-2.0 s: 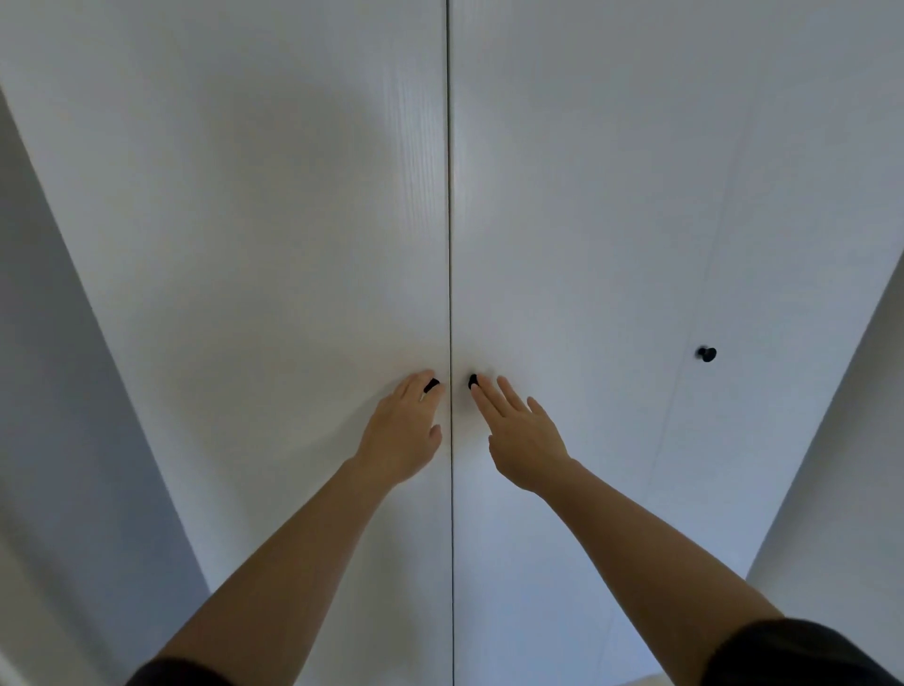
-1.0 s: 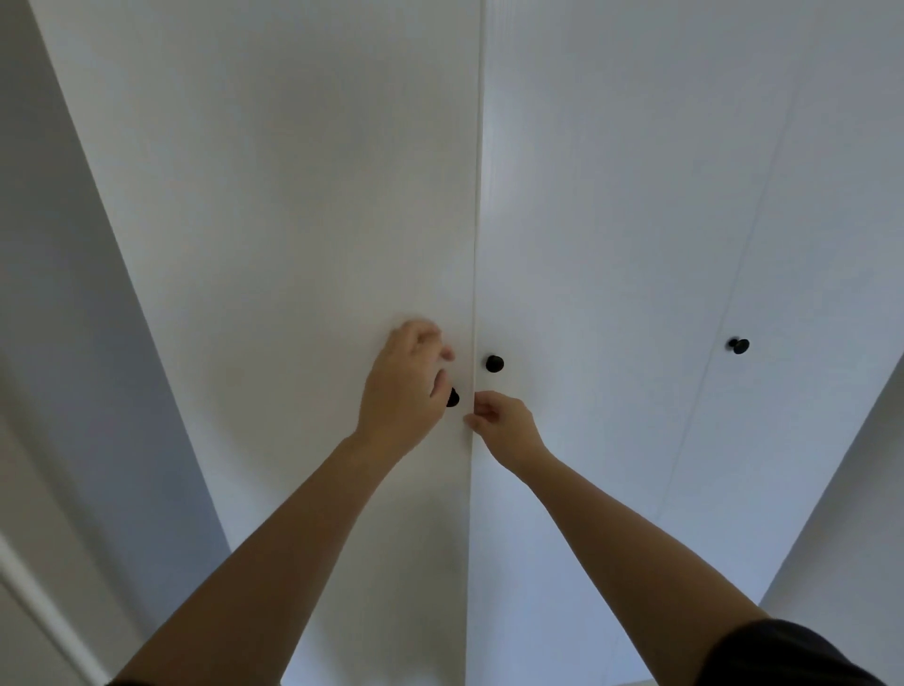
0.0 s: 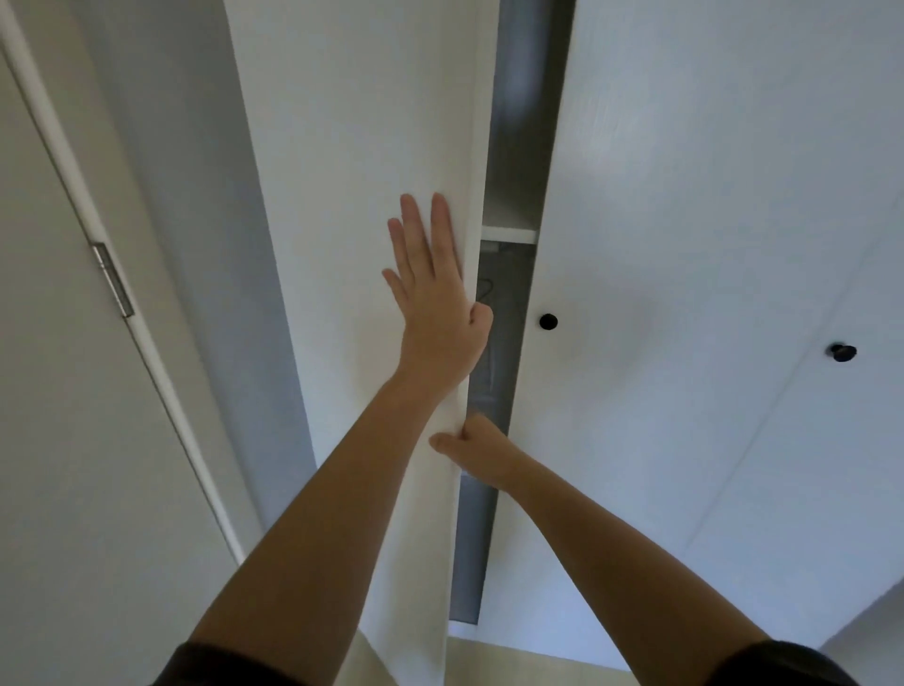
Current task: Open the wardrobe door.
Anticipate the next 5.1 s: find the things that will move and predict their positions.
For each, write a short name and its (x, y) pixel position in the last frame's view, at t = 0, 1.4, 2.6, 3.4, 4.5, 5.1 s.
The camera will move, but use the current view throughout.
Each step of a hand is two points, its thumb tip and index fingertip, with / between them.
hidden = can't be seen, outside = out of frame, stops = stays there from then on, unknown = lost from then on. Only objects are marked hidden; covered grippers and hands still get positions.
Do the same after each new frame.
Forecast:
white wardrobe door with black knob: (374, 325) (164, 338) (196, 286) (196, 286) (196, 286) hidden
white wardrobe door with black knob: (678, 325) (678, 325) (678, 325) (667, 304) (794, 387) outside
left hand: (468, 296)/(435, 200) outside (467, 354)/(448, 296) (532, 351)/(527, 352) (760, 555)/(766, 498) outside
right hand: (432, 440)/(434, 446) (34, 501)/(98, 471) (521, 342)/(535, 312) (550, 338)/(538, 340) (789, 424)/(853, 353) outside

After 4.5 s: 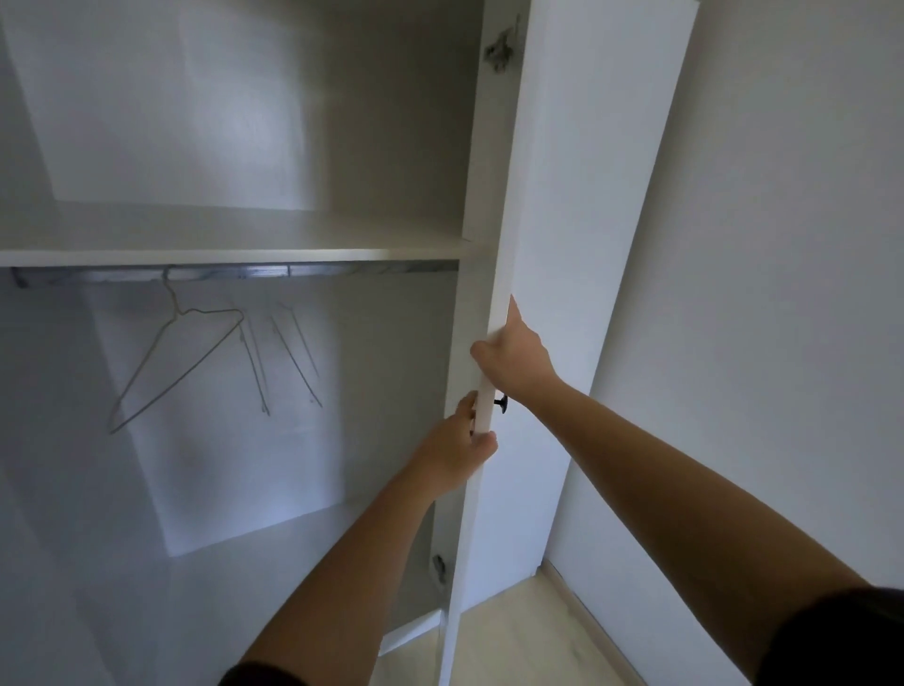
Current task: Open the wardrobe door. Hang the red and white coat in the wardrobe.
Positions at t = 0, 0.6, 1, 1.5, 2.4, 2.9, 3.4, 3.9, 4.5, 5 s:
white wardrobe door with black knob: (483, 325) (586, 301) (642, 293) (648, 297) (585, 347) (585, 347) hidden hidden hidden hidden
left hand: (491, 431)/(487, 398) (606, 429)/(561, 388) (648, 412)/(597, 379) (655, 403)/(605, 373) (646, 492)/(647, 468) outside unknown
right hand: (482, 343)/(499, 294) (608, 355)/(591, 337) (658, 343)/(651, 335) (665, 335)/(665, 327) (722, 523)/(732, 498) outside unknown

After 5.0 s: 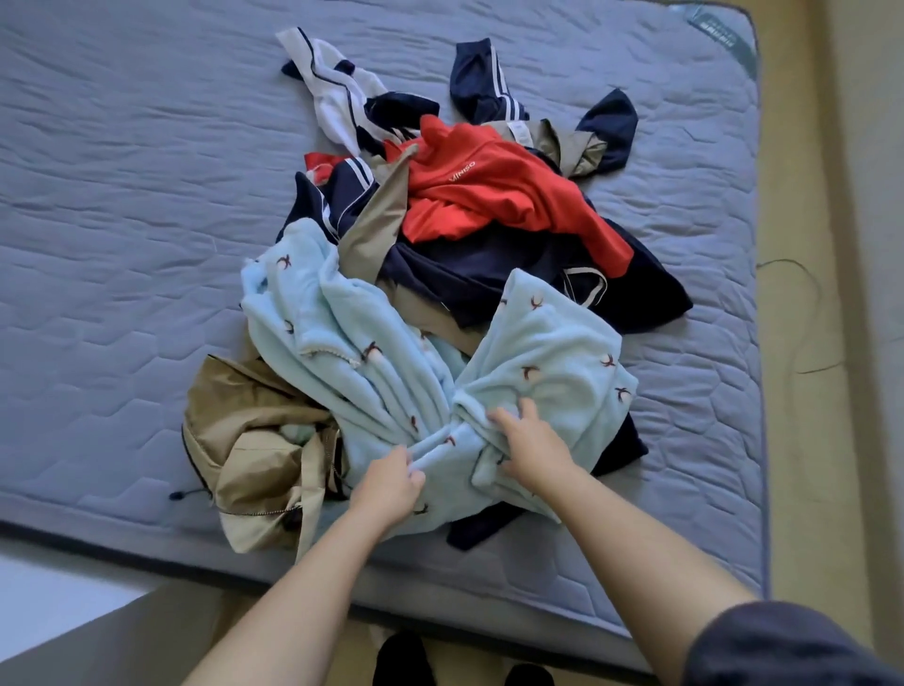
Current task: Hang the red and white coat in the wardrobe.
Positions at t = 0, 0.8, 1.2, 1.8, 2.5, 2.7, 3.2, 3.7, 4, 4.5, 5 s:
light blue fleece pajama garment: (537, 389) (508, 344) (782, 310) (707, 515) (512, 433) stops
light blue fleece pajama top: (339, 339) (339, 339) (339, 339) (339, 339) (363, 359) (342, 360) outside (16, 390) (94, 384) stops
red and white coat: (322, 167) (322, 167) (322, 167) (322, 167) (322, 167) (322, 167) (322, 167) (322, 167) (322, 167) (356, 375) (374, 306)
left hand: (414, 468)/(410, 475) (476, 288)/(441, 122) (649, 189)/(752, 150) (498, 451)/(469, 423) (389, 378)/(388, 372) (321, 321)/(307, 311) outside (100, 385)/(95, 367) (307, 445)/(302, 415) (330, 389)/(319, 407) (291, 235)/(307, 266)
right hand: (507, 454)/(493, 413) (643, 143)/(592, 157) outside/(899, 80) (671, 499)/(684, 463) (437, 438)/(455, 384) (380, 381)/(384, 342) outside (283, 384)/(268, 367) (377, 433)/(377, 402) (377, 357)/(379, 355) (372, 329)/(365, 304)

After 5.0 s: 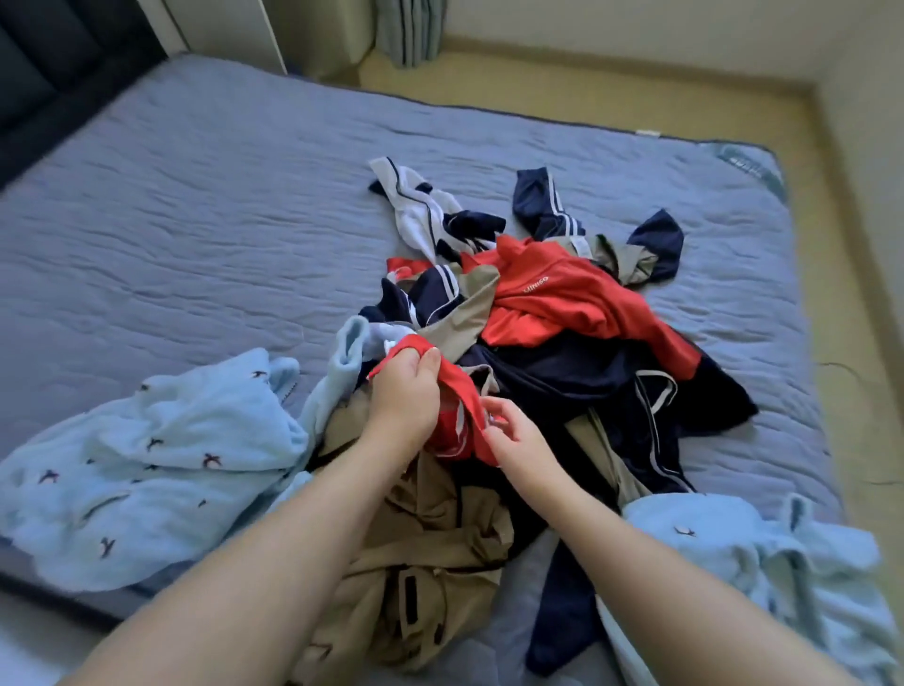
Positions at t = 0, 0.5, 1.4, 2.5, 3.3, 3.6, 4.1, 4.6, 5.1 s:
red and white coat: (445, 396) (519, 259) (417, 217) (632, 135) outside outside outside outside hidden
left hand: (429, 348)/(438, 374) outside unknown
right hand: (481, 431)/(473, 406) (682, 264)/(657, 214) unknown

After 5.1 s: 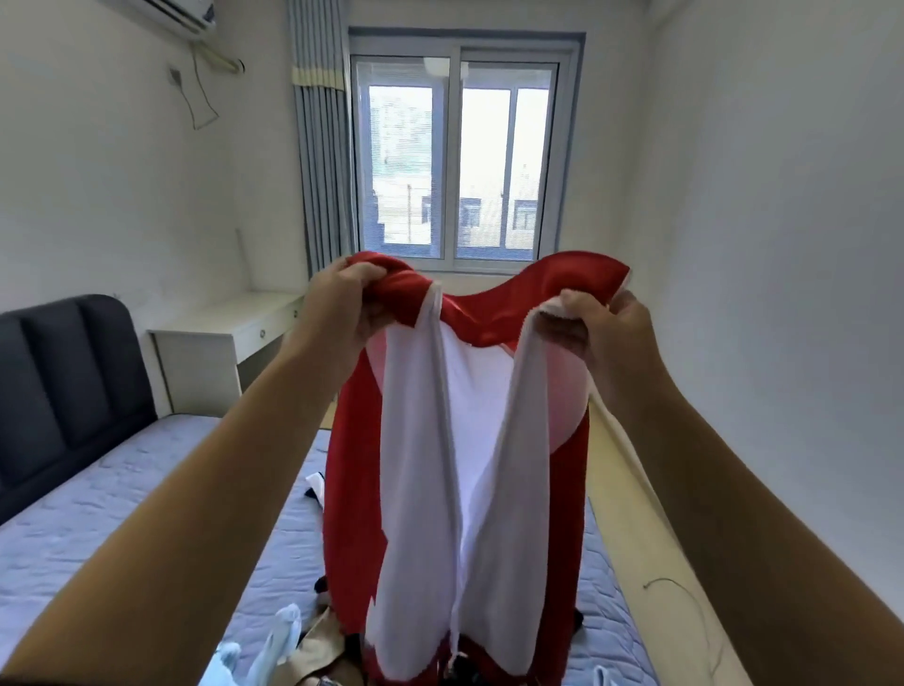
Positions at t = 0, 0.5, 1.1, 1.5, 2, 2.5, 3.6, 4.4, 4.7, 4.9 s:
red and white coat: (459, 481) (460, 575) outside outside outside outside outside stops
left hand: (378, 273)/(387, 262) (432, 390)/(401, 389) outside outside outside outside outside outside outside outside
right hand: (561, 294)/(558, 291) (484, 415)/(504, 389) outside outside outside outside outside outside outside outside

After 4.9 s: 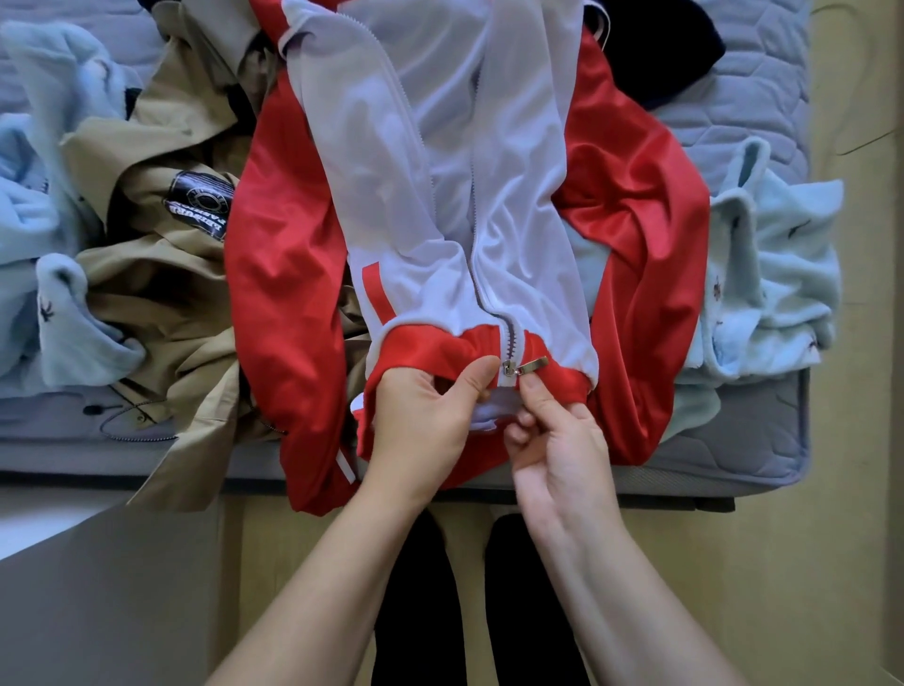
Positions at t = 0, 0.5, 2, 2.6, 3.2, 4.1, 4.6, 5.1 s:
red and white coat: (463, 233) (462, 240) (446, 196) (443, 194) (448, 249) (472, 243) (449, 277) (430, 258)
left hand: (488, 358)/(485, 386) (473, 356)/(471, 387) (464, 297)/(447, 316) (438, 285)/(410, 308) (410, 339)/(398, 346) (426, 12)/(452, 28) (363, 122)/(385, 116) (122, 121)/outside
right hand: (515, 375)/(547, 391) (495, 401)/(501, 381) (605, 137)/(565, 151) (565, 22)/(523, 44) outside/(562, 12) (612, 255)/(577, 234) (424, 202)/(444, 227) (632, 96)/(569, 66)

